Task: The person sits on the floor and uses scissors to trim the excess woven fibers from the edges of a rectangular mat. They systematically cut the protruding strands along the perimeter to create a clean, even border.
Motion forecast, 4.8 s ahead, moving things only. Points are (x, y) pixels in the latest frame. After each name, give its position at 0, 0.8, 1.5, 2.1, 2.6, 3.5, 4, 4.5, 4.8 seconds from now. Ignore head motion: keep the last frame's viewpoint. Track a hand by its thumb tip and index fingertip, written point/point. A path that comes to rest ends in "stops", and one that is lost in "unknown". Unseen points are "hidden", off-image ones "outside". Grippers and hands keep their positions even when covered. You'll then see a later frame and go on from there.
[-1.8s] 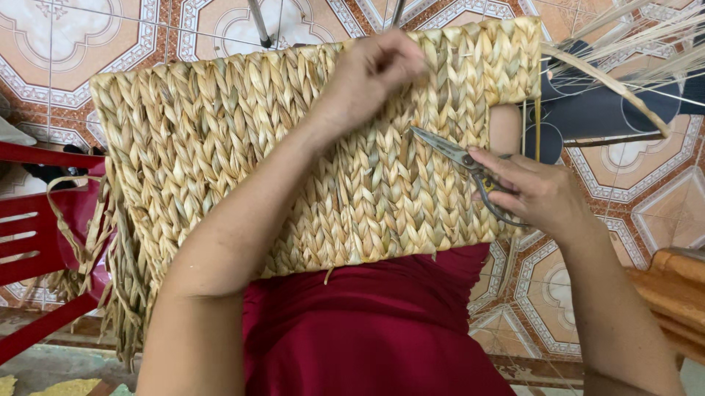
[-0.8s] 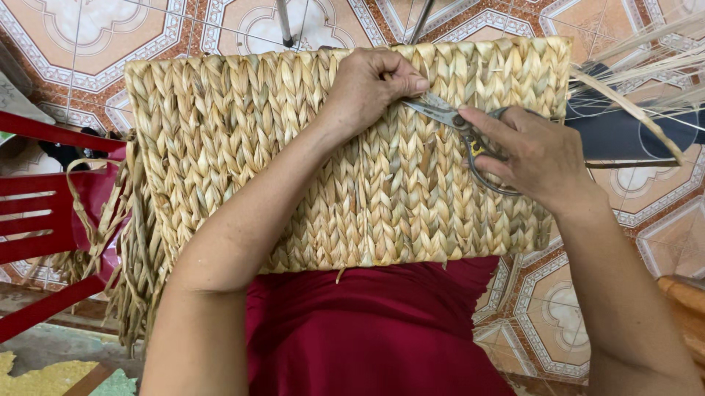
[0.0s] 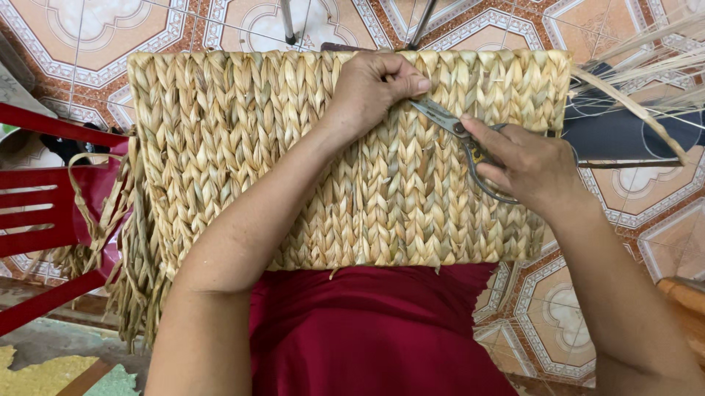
metal scissors: (459, 129) (492, 116) (487, 188) (469, 182) (468, 180) (441, 193) (486, 198) (482, 198) (478, 199)
left hand: (425, 85)/(420, 88) (447, 132)/(415, 126) (430, 153)/(424, 158) (431, 151)/(427, 149) (384, 162)/(380, 162) (395, 148)/(390, 152) (405, 168)/(398, 179) (411, 170)/(409, 168) (412, 170)/(410, 167)
right hand: (475, 171)/(464, 123) (503, 151)/(504, 107) (505, 216)/(491, 179) (490, 216)/(472, 177) (484, 211)/(471, 171) (461, 221)/(443, 187) (517, 238)/(492, 196) (528, 219)/(487, 198) (533, 224)/(485, 200)

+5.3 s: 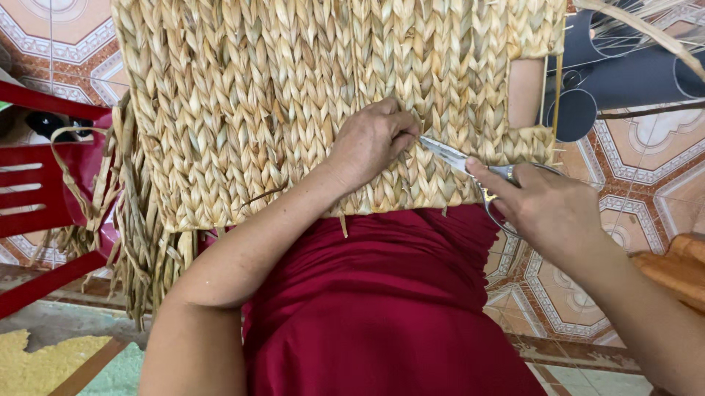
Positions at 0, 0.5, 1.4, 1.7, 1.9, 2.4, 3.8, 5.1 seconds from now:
metal scissors: (469, 166) (540, 138) (531, 167) (524, 161) (521, 162) (511, 150) (504, 221) (405, 92)
rectangular woven fiber mat: (346, 97) (346, 97) (346, 97) (346, 97) (346, 97) (359, 107) (360, 111) (299, 111)
left hand: (414, 139)/(409, 135) (423, 136)/(416, 137) (479, 124)/(476, 128) (470, 109)/(483, 110) (480, 99)/(478, 106) (450, 213)/(458, 211) (469, 195)/(460, 197) (347, 55)/(343, 69)
right hand: (503, 201)/(471, 166) (550, 177)/(553, 130) (539, 201)/(539, 162) (536, 201)/(532, 155) (531, 201)/(528, 156) (521, 178)/(522, 143) (522, 254)/(508, 210) (428, 132)/(407, 85)

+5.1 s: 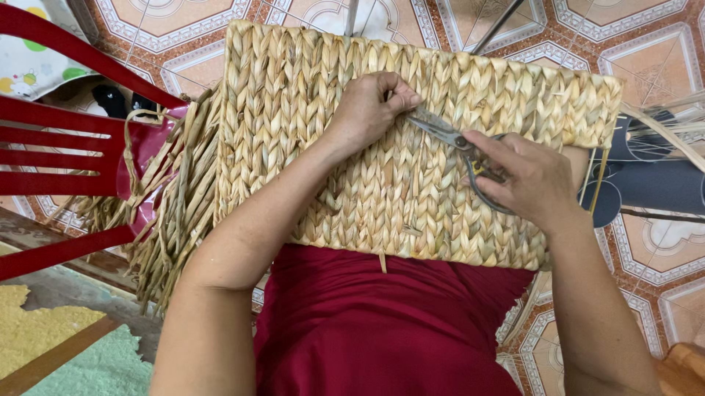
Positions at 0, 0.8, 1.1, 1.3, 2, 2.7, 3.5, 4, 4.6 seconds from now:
metal scissors: (460, 142) (479, 120) (472, 112) (464, 104) (485, 109) (461, 180) (442, 181) (490, 175) (478, 193)
left hand: (418, 99)/(410, 109) (383, 47)/(382, 58) (420, 50)/(410, 58) (420, 54)/(413, 58) (391, 27)/(393, 37) (396, 155)/(395, 159) (393, 139)/(396, 147) (404, 164)/(400, 160) (421, 157)/(419, 159)
right hand: (472, 182)/(465, 137) (481, 163)/(486, 115) (475, 155)/(479, 109) (471, 147)/(472, 101) (482, 148)/(488, 104) (472, 216)/(465, 169) (455, 223)/(445, 177) (488, 221)/(492, 168) (484, 234)/(485, 183)

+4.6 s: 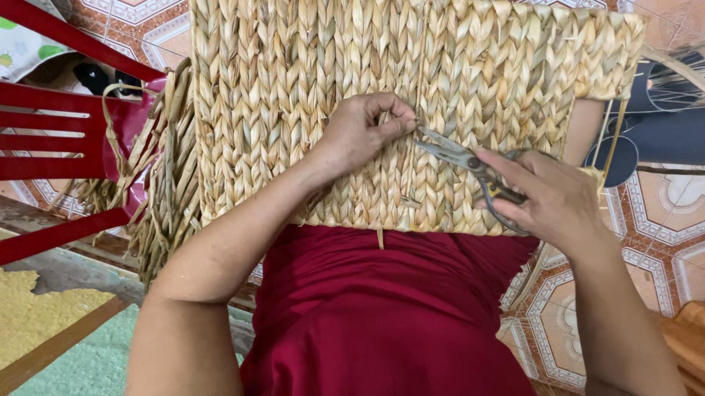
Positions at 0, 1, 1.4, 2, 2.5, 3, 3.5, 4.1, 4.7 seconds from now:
metal scissors: (474, 163) (479, 150) (461, 137) (399, 129) (415, 125) (429, 151) (383, 156) (500, 167) (477, 192)
left hand: (411, 127)/(410, 130) (401, 157)/(392, 153) (324, 117)/(317, 124) (321, 110)/(317, 114) (282, 81)/(281, 84) (326, 123)/(320, 122) (330, 130)/(327, 135) (397, 151)/(389, 156) (410, 150)/(402, 151)
right hand: (482, 207)/(481, 152) (475, 180)/(484, 131) (466, 174)/(468, 124) (425, 170)/(402, 124) (428, 164)/(416, 118) (443, 187)/(429, 141) (410, 194)/(385, 151) (500, 212)/(507, 159) (495, 232)/(482, 183)

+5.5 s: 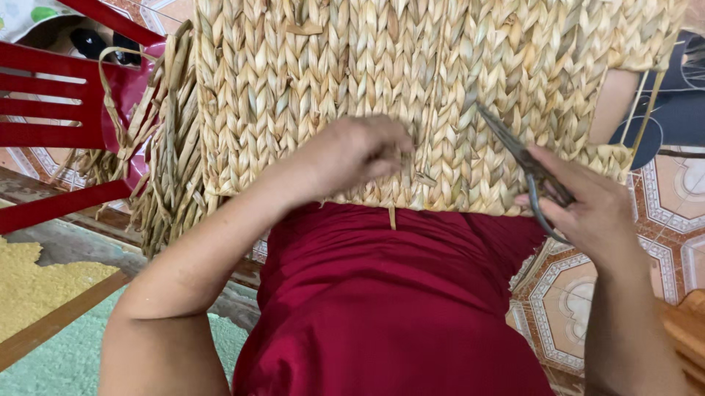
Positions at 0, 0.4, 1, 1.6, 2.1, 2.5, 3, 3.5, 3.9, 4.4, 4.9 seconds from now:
metal scissors: (525, 162) (527, 166) (481, 203) (448, 211) (472, 183) (464, 167) (404, 165) (398, 170) (413, 124) (407, 117) (378, 115)
left hand: (407, 154)/(408, 146) (370, 127)/(361, 131) (397, 200)/(394, 197) (393, 205)/(390, 198) (337, 129)/(339, 128) (315, 122)/(307, 131) (330, 165)/(332, 163) (313, 158)/(316, 161) (282, 124)/(273, 110) (241, 87)/(242, 95) (266, 116)/(248, 117)
right hand: (524, 193)/(532, 150) (524, 204)/(536, 151) (499, 236)/(485, 196) (480, 239)/(448, 202) (480, 218)/(473, 174) (480, 204)/(466, 155) (436, 197)/(399, 156) (433, 201)/(395, 163) (436, 160)/(413, 111) (418, 156)/(406, 104) (399, 156)/(373, 104)

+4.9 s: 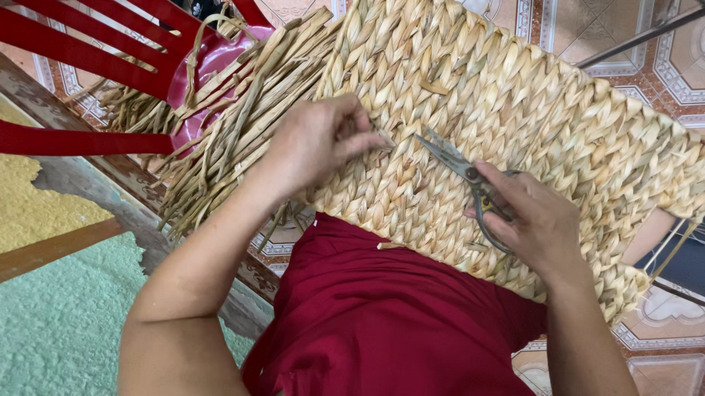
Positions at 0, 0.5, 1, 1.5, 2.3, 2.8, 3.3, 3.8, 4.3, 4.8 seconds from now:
metal scissors: (473, 174) (468, 170) (460, 166) (460, 174) (508, 132) (509, 118) (488, 112) (506, 111) (470, 98) (467, 98)
rectangular woven fiber mat: (496, 156) (496, 156) (495, 156) (513, 160) (506, 158) stops
left hand: (380, 138)/(359, 130) (322, 85)/(299, 50) (334, 52)/(343, 45) (358, 66)/(372, 51) (427, 70)/(414, 70) (433, 89)/(419, 78) (432, 80)/(425, 85) (353, 21)/(355, 17) (406, 48)/(394, 50) outside
right hand: (473, 215)/(477, 164) (475, 212)/(475, 161) (478, 213)/(468, 163) (473, 219)/(467, 165) (513, 179)/(517, 128) (513, 163)/(518, 111) (492, 161)/(498, 108) (498, 158)/(514, 106) (477, 149)/(480, 93) (473, 135)/(475, 92)

